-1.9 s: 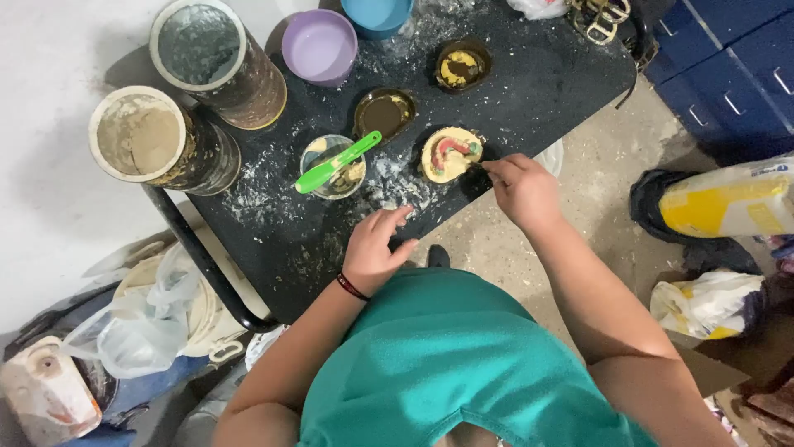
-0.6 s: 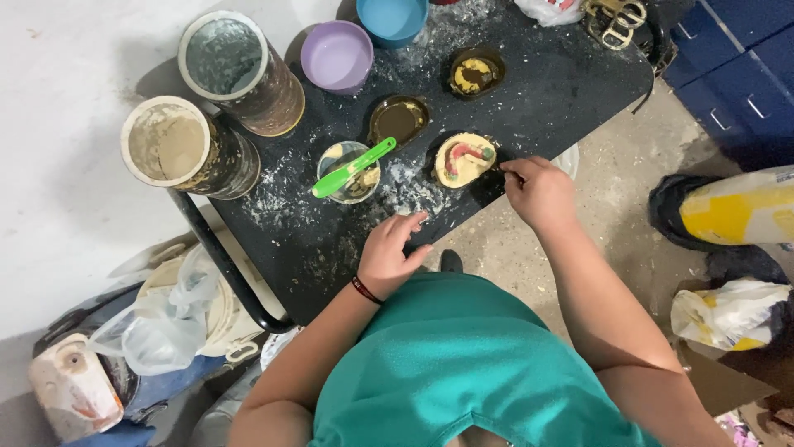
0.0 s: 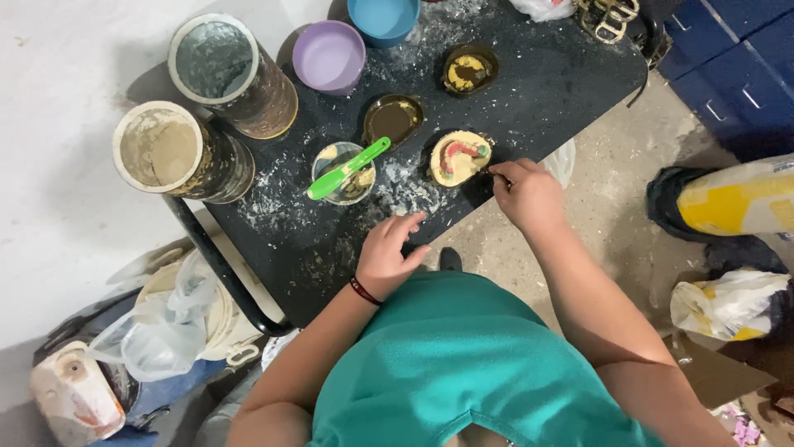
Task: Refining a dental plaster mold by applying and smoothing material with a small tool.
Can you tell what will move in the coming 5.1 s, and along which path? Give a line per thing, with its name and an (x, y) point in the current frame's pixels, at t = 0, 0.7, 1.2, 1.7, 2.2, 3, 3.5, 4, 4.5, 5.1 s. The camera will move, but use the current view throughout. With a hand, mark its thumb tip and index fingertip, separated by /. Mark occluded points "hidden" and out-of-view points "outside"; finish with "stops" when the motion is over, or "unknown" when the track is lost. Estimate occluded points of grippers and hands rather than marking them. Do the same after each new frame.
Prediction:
small metal plaster spatula: (489, 170) (488, 171) (490, 172) (484, 172) (494, 175) (505, 172) (488, 174) (487, 178) (504, 175) (504, 182)
right hand: (500, 180)/(494, 171) (498, 180)/(494, 172) (501, 182)/(497, 172) (497, 183)/(490, 172) (507, 185)/(502, 174) (519, 184)/(513, 175) (499, 184)/(492, 173) (499, 190)/(493, 178) (517, 186)/(511, 177) (511, 187)/(507, 177)

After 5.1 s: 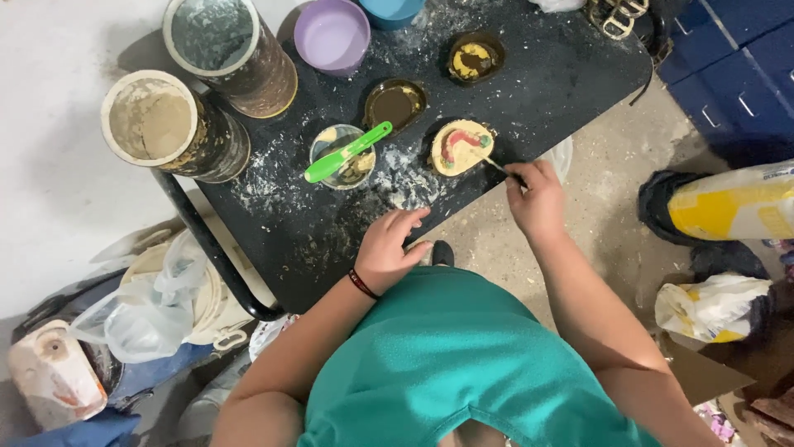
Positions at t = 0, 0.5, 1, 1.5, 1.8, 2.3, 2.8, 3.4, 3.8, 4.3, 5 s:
small metal plaster spatula: (506, 173) (491, 181) (416, 166) (376, 155) (380, 174) (557, 151) (524, 142) (519, 138) (505, 144) (511, 130) (527, 124)
left hand: (430, 242)/(428, 210) (428, 244)/(426, 213) (354, 189)/(333, 144) (365, 187)/(340, 118) (365, 192)/(338, 120) (410, 222)/(400, 172) (452, 206)/(439, 180) (443, 223)/(432, 204) stops
right hand: (513, 178)/(510, 167) (500, 187)/(495, 177) (426, 167)/(426, 161) (386, 143)/(402, 155) (389, 173)/(391, 165) (561, 158)/(568, 147) (528, 140)/(527, 143) (525, 126)/(522, 137) (504, 130)/(509, 133) (515, 119)/(520, 123) (532, 120)/(533, 120)

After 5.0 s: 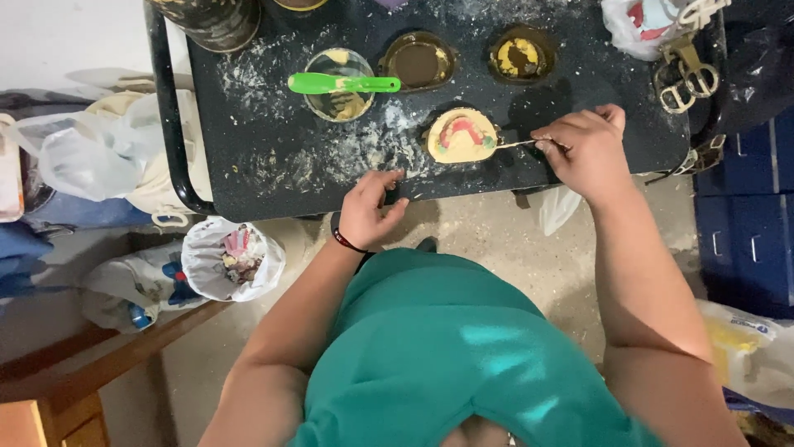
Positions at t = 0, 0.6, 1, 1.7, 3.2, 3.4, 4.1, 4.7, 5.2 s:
small metal plaster spatula: (531, 142) (516, 155) (514, 148) (495, 143) (529, 145) (525, 144) (421, 110) (362, 115) (494, 139)
left hand: (401, 197)/(401, 171) (403, 198)/(401, 172) (403, 198)/(401, 174) (403, 198)/(401, 173) (415, 178)/(409, 146) (437, 171)/(430, 116) (355, 144)/(340, 98) (350, 123)/(321, 39) (364, 144)/(341, 86)
right hand: (537, 141)/(538, 140) (527, 162)/(526, 151) (526, 155)/(526, 146) (505, 131)/(514, 139) (536, 154)/(522, 159) (533, 146)/(514, 154) (426, 110)/(426, 106) (375, 114)/(388, 127) (506, 147)/(504, 142)

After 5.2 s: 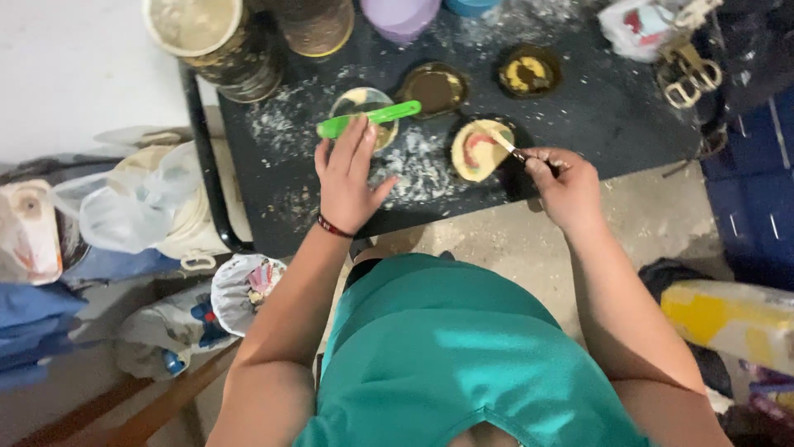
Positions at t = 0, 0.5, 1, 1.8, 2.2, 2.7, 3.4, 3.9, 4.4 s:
small metal plaster spatula: (520, 155) (506, 189) (496, 193) (517, 176) (520, 166) (521, 165) (515, 160) (514, 156) (521, 158)
left hand: (396, 173)/(377, 125) (436, 201)/(437, 175) (436, 200)/(440, 175) (434, 201)/(438, 178) stops
right hand: (533, 161)/(531, 157) (511, 202)/(510, 187) (499, 211)/(498, 194) (528, 178)/(520, 171) (531, 166)/(524, 158) (531, 168)/(527, 162) (525, 164)/(520, 159) (526, 163)/(523, 158) (528, 166)/(531, 161)

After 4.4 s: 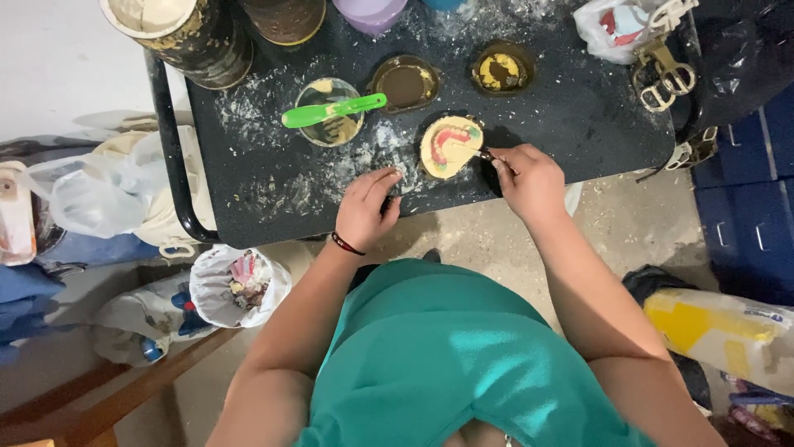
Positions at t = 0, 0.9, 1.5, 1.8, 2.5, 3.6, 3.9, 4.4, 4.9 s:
small metal plaster spatula: (486, 154) (496, 162) (483, 176) (486, 175) (482, 192) (484, 96) (510, 145) (520, 82) (531, 123)
left hand: (397, 195)/(399, 174) (398, 197)/(400, 176) (397, 196)/(399, 175) (397, 196)/(399, 176) (396, 195)/(400, 176) (378, 143)/(332, 66) (454, 195)/(426, 101) (466, 235)/(442, 151) (456, 175)/(439, 104)
right hand: (494, 163)/(497, 158) (507, 167)/(505, 162) (490, 177)/(491, 175) (493, 180)/(495, 177) (483, 199)/(483, 191) (485, 110)/(488, 103) (511, 153)/(494, 163) (523, 87)/(509, 99) (534, 124)/(519, 133)

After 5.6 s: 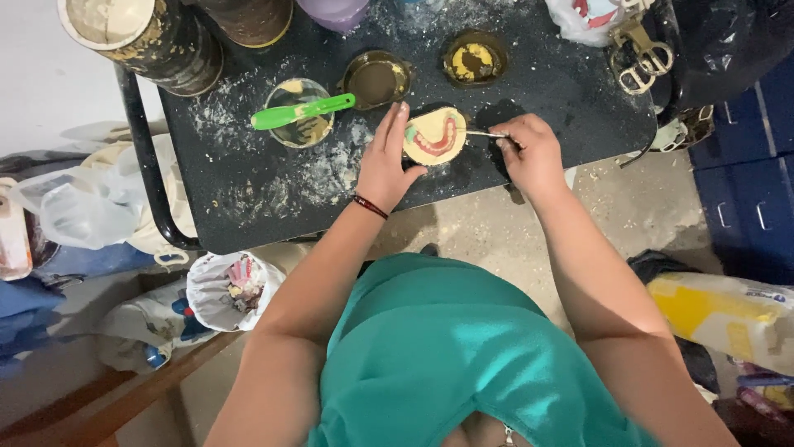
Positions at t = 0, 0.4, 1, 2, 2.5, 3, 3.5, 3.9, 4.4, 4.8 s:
small metal plaster spatula: (495, 135) (489, 146) (444, 168) (470, 168) (479, 159) (480, 150) (489, 140) (491, 136) (495, 127) (487, 155)
left hand: (425, 167)/(406, 104) (420, 160)/(409, 98) (364, 159)/(350, 115) (389, 192)/(380, 151) (388, 196)/(386, 170) (387, 195)/(387, 170) (386, 194)/(386, 170) (385, 193)/(386, 170) (386, 194)/(387, 171) (398, 189)/(399, 159)
right hand: (500, 139)/(492, 132) (497, 153)/(488, 146) (451, 176)/(441, 163) (475, 174)/(468, 163) (490, 164)/(481, 155) (487, 154)/(478, 148) (493, 144)/(486, 138) (495, 140)/(488, 135) (500, 135)/(495, 126) (491, 164)/(486, 156)

